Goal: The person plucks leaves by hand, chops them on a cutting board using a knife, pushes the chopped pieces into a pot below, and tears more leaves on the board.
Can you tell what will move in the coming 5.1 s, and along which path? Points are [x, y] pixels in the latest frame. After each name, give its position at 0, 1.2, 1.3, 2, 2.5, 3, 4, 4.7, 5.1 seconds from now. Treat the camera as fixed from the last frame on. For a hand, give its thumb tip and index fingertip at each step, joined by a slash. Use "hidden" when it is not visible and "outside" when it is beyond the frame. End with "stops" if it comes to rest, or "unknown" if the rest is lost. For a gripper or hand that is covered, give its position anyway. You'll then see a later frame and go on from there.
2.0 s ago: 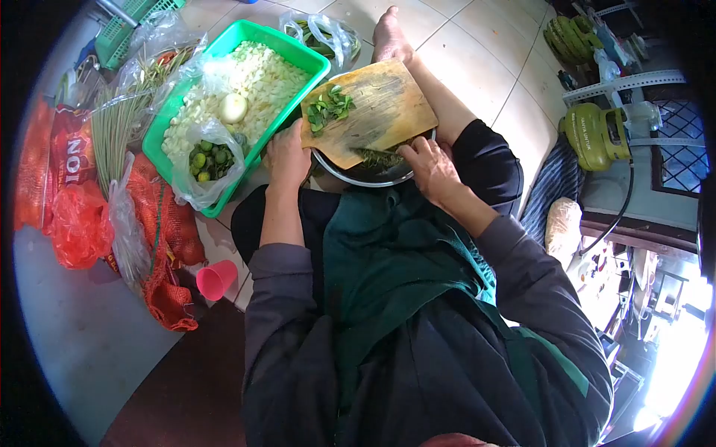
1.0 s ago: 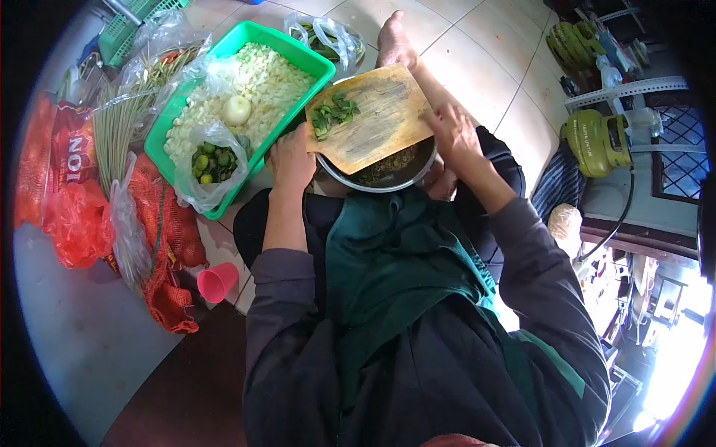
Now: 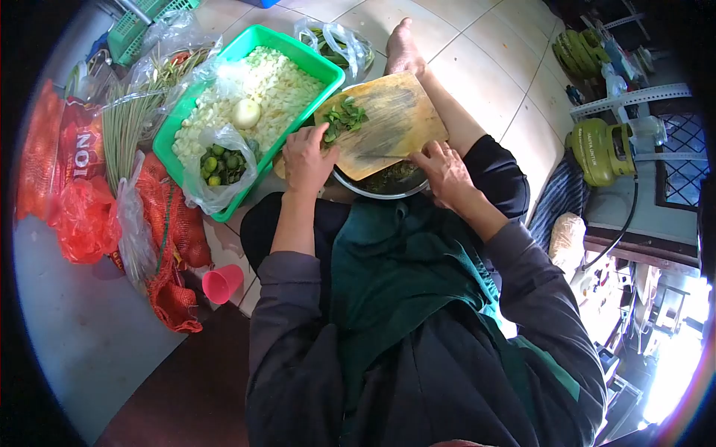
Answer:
steel kitchen knife: [407, 158] [382, 123] stops
left hand: [332, 147]/[326, 125] [293, 129]/[290, 115] [298, 127]/[296, 116] [307, 128]/[306, 116] [334, 144]/[328, 128] [329, 134]/[325, 128] [326, 132]/[325, 132] [316, 130]/[313, 123] [321, 128]/[320, 125]
right hand: [431, 177]/[412, 157] [306, 202]/[319, 191] [306, 196]/[308, 192] [311, 199]/[312, 192] [369, 148]/[368, 146] [359, 149]/[353, 139] [335, 139]/[344, 120] [363, 126]/[359, 109] [344, 133]/[343, 132]

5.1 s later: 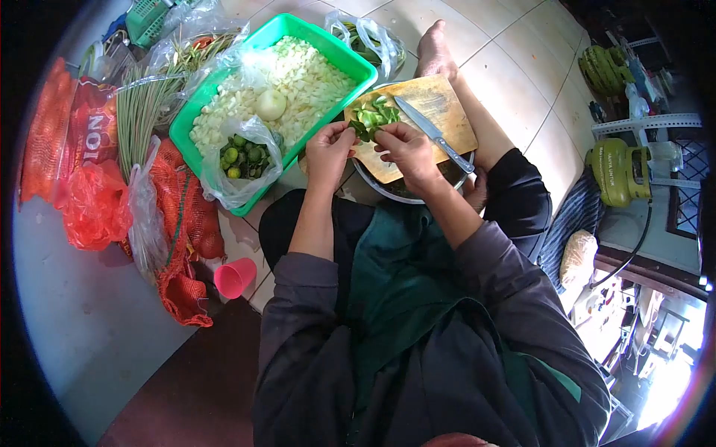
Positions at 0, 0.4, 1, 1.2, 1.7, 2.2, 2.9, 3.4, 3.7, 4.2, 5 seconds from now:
small stack of green leaves: [361, 131] [360, 129] [335, 126] [337, 124] [354, 133] [366, 135] [360, 136] [352, 134] [355, 134] [358, 135] [364, 137]
left hand: [351, 127]/[351, 123] [352, 128]/[353, 124] [323, 118]/[324, 121] [326, 118]/[327, 121] [346, 126]/[344, 127] [361, 133]/[361, 134] [353, 127]/[354, 129] [343, 124]/[344, 126] [346, 124]/[347, 124] [350, 125]/[351, 131] [359, 131]/[361, 134]
right hand: [377, 135]/[375, 134] [367, 139]/[372, 143] [398, 122]/[399, 117] [397, 141]/[400, 131] [406, 134]/[409, 129] [371, 135]/[372, 130] [379, 133]/[380, 125] [388, 133]/[393, 122] [388, 130]/[396, 119] [390, 134]/[395, 125] [370, 136]/[375, 129]

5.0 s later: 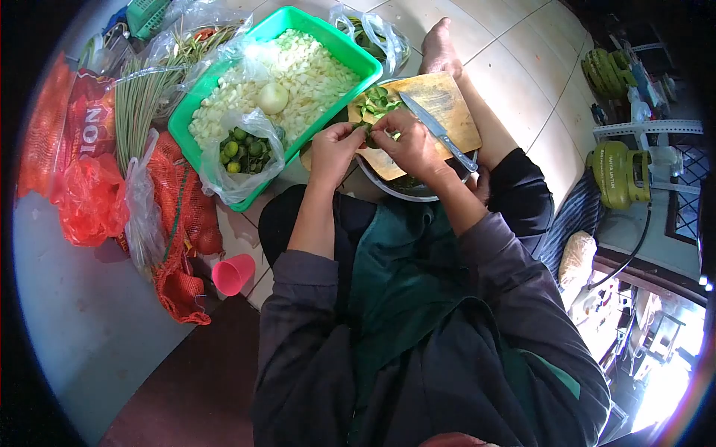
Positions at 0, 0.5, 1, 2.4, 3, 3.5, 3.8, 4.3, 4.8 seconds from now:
small stack of green leaves: [368, 133] [368, 127] [365, 125] [357, 127] [368, 134] [370, 134] [361, 129] [354, 126] [362, 130]
left hand: [363, 127]/[365, 129] [359, 121]/[364, 125] [353, 118]/[356, 119] [347, 119]/[349, 120] [362, 128]/[363, 128] [362, 126]/[365, 128] [351, 119]/[352, 121] [345, 116]/[345, 119] [355, 120]/[355, 121]
right hand: [375, 132]/[380, 125] [380, 128]/[382, 117] [376, 128]/[377, 117] [389, 134]/[399, 127] [374, 130]/[378, 127] [376, 133]/[382, 131] [390, 115]/[389, 113] [397, 127]/[402, 117] [404, 125]/[406, 119]

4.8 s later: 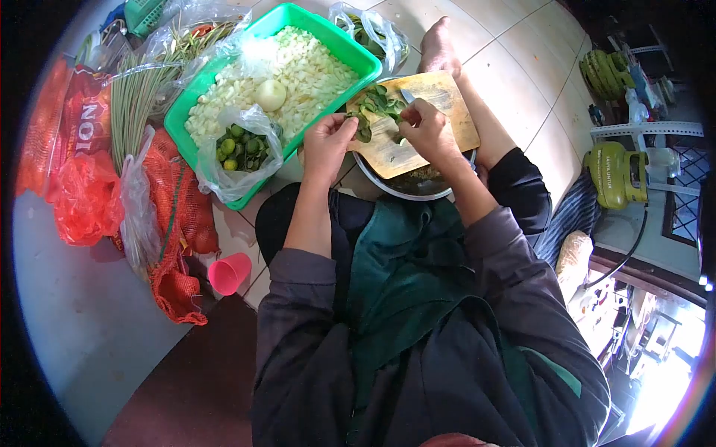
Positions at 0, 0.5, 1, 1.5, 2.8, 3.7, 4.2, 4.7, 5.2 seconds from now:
small stack of green leaves: [361, 127] [368, 129] [371, 132] [337, 115] [353, 121] [371, 140] [370, 138] [373, 134] [381, 139]
left hand: [354, 117]/[354, 118] [362, 123]/[361, 122] [367, 125]/[366, 125] [330, 111]/[324, 112] [349, 120]/[348, 118] [370, 139]/[368, 137] [361, 124]/[361, 123] [370, 129]/[367, 127] [382, 147]/[379, 138]
right hand: [404, 123]/[406, 118] [379, 135]/[378, 129] [372, 121]/[373, 115] [408, 144]/[398, 139] [361, 122]/[362, 115] [378, 137]/[377, 124] [378, 135]/[377, 129] [378, 131]/[378, 125] [390, 141]/[382, 131]

